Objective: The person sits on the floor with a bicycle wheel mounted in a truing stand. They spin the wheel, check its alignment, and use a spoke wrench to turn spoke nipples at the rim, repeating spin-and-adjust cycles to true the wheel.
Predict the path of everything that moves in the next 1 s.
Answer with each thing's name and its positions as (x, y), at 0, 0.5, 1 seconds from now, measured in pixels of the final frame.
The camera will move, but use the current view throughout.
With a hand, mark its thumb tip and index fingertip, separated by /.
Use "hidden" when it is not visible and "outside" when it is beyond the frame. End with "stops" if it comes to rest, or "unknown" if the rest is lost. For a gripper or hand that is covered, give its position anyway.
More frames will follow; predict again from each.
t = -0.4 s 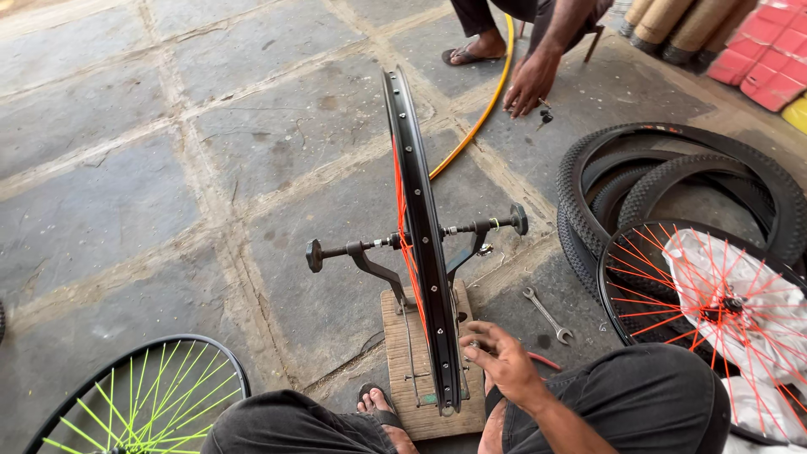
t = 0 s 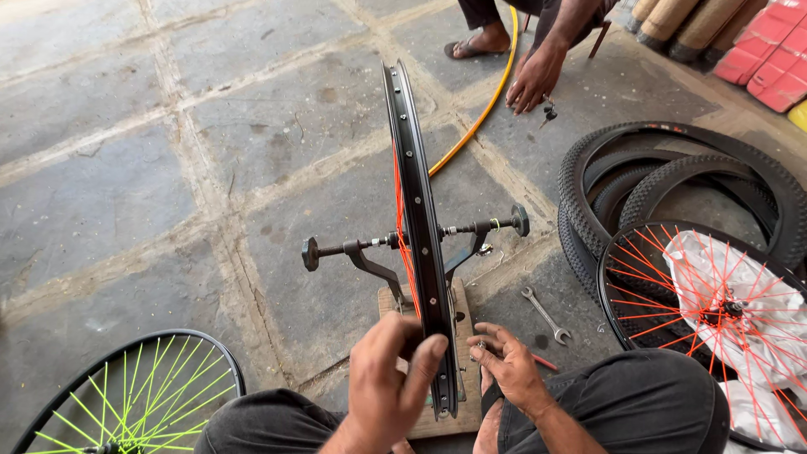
black bicycle wheel with orange spokes: (417, 240) (459, 245) (473, 254)
left hand: (441, 340)/(427, 335) (440, 439)/(437, 413) (444, 439)/(440, 413)
right hand: (474, 350)/(476, 326) (496, 356)/(485, 345) (484, 357)/(487, 334)

